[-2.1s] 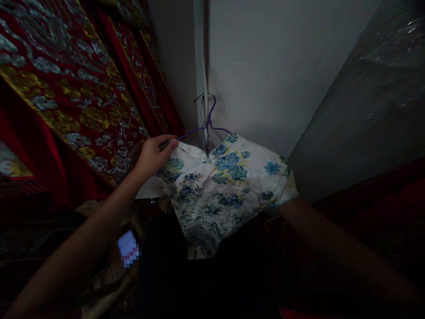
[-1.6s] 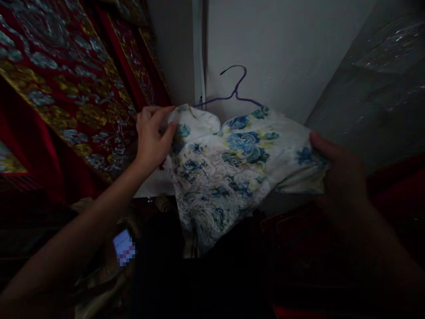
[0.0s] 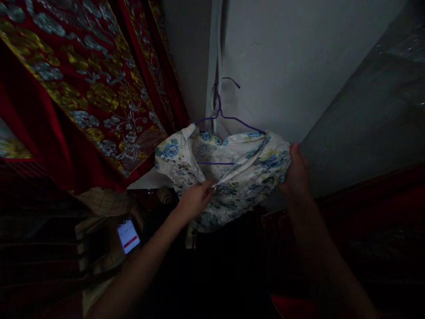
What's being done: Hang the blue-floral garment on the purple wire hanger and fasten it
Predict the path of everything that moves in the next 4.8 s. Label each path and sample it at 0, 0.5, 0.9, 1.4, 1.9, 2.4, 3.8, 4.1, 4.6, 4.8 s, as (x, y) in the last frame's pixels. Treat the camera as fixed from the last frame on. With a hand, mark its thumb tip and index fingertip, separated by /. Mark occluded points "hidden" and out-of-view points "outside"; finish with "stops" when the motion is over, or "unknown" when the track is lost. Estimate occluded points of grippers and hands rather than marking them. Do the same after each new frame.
white garment with blue floral print: (226, 186) (223, 173) (221, 173) (217, 174) (222, 170) (221, 172) (204, 174) (214, 180) (222, 188) (227, 194)
left hand: (214, 192)/(215, 189) (219, 211)/(224, 215) (216, 211)/(225, 207) (223, 210)/(209, 191) (219, 209)/(202, 192) (223, 211)/(225, 215) (135, 145)/(141, 151) (167, 188)/(169, 189) (210, 195)/(213, 204) (223, 200)/(226, 209)
right hand: (294, 142)/(281, 146) (220, 209)/(220, 222) (221, 207)/(219, 221) (225, 207)/(223, 216) (221, 208)/(221, 220) (225, 206)/(226, 221) (211, 181)/(213, 194) (210, 201)/(213, 216) (230, 191)/(222, 188) (223, 200)/(222, 207)

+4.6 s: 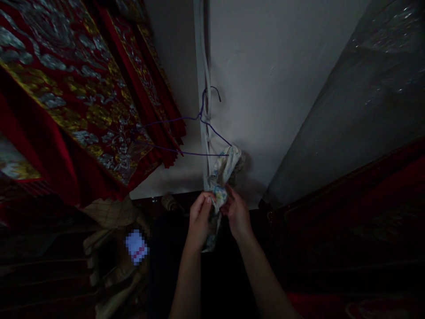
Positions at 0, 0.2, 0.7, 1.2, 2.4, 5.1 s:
white garment with blue floral print: (220, 191) (226, 195) (210, 225) (217, 197) (223, 194) hidden
left hand: (209, 198)/(213, 206) (222, 202)/(226, 210) (194, 204)/(210, 192) (200, 235)/(199, 230) (168, 190)/(177, 189) (183, 119)/(195, 128)
right hand: (229, 192)/(222, 190) (223, 202)/(223, 209) (204, 233)/(198, 206) (224, 158)/(215, 143) (246, 158)/(246, 162) unknown

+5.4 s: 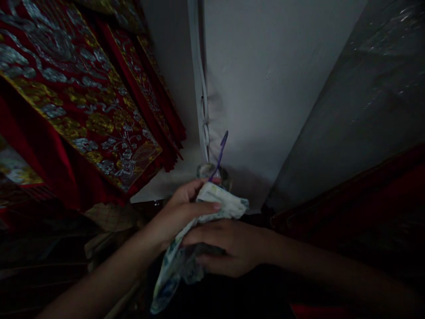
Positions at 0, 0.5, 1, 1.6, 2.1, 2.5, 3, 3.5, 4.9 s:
white garment with blue floral print: (203, 213) (193, 223) (225, 181) (213, 177) (216, 166) (221, 188) (215, 180) (222, 180) (209, 175)
purple wire hanger: (218, 167) (197, 171) (241, 114) (199, 124) (213, 95) (214, 127) stops
left hand: (220, 205)/(219, 182) (171, 197)/(182, 189) (157, 170)/(158, 161) (217, 183)/(216, 183) (212, 169)/(213, 167) (221, 215)/(220, 218) (222, 219)/(223, 226) (224, 217)/(226, 206) (173, 132)/(173, 135)
right hand: (200, 261)/(178, 249) (253, 173)/(245, 178) (301, 143)/(295, 150) (272, 136)/(272, 147) (272, 117)/(261, 128) (277, 155)/(277, 155) (222, 213)/(225, 225) (225, 217)/(228, 228) (220, 163)/(219, 173)

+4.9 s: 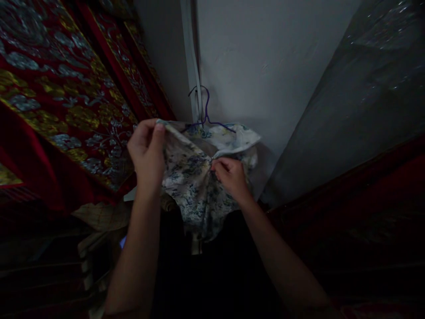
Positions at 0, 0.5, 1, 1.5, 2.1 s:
white garment with blue floral print: (203, 173) (206, 177) (209, 212) (203, 235) (196, 198)
left hand: (163, 128)/(164, 131) (154, 174)/(153, 175) (179, 192)/(181, 194) (196, 192)/(204, 184) (189, 199)/(179, 213)
right hand: (214, 160)/(213, 170) (209, 193)/(207, 201) (216, 199)/(216, 205) (207, 226)/(193, 200) (204, 147)/(204, 153)

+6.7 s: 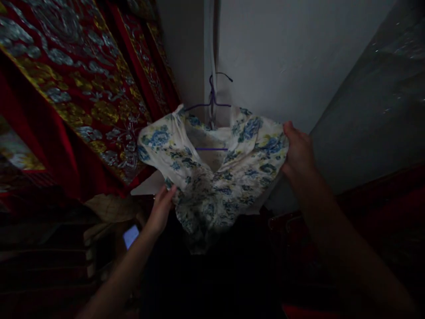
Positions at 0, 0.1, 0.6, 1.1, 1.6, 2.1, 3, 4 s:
white garment with blue floral print: (212, 177) (218, 188) (198, 185) (200, 186) (216, 177) (214, 175) (214, 179) (200, 179)
purple wire hanger: (213, 105) (218, 123) (213, 124) stops
left hand: (175, 184)/(180, 179) (191, 202)/(190, 198) (184, 212)/(189, 211) (192, 216)/(193, 213) (212, 225)/(216, 217) (221, 226)/(223, 232) (225, 211)/(223, 211) (131, 181)/(133, 176)
right hand: (287, 121)/(281, 130) (293, 138)/(285, 146) (219, 205)/(215, 220) (223, 205)/(223, 221) (215, 215)/(218, 232) (223, 217)/(227, 236) (229, 136)/(225, 154) (205, 204)/(205, 220)

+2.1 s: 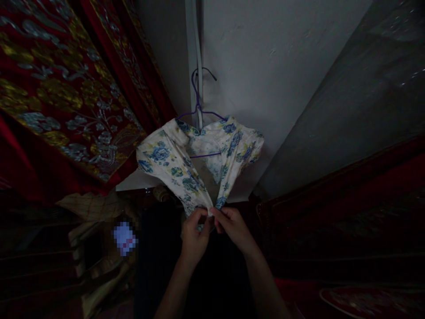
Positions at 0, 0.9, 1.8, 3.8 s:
white garment with blue floral print: (203, 167) (202, 170) (187, 171) (200, 187)
left hand: (211, 216)/(213, 222) (215, 202)/(212, 202) (111, 177)/(113, 171) (166, 213)/(160, 215)
right hand: (212, 208)/(216, 226) (215, 122)/(212, 144) (193, 197)/(193, 213) (216, 133)/(210, 128)

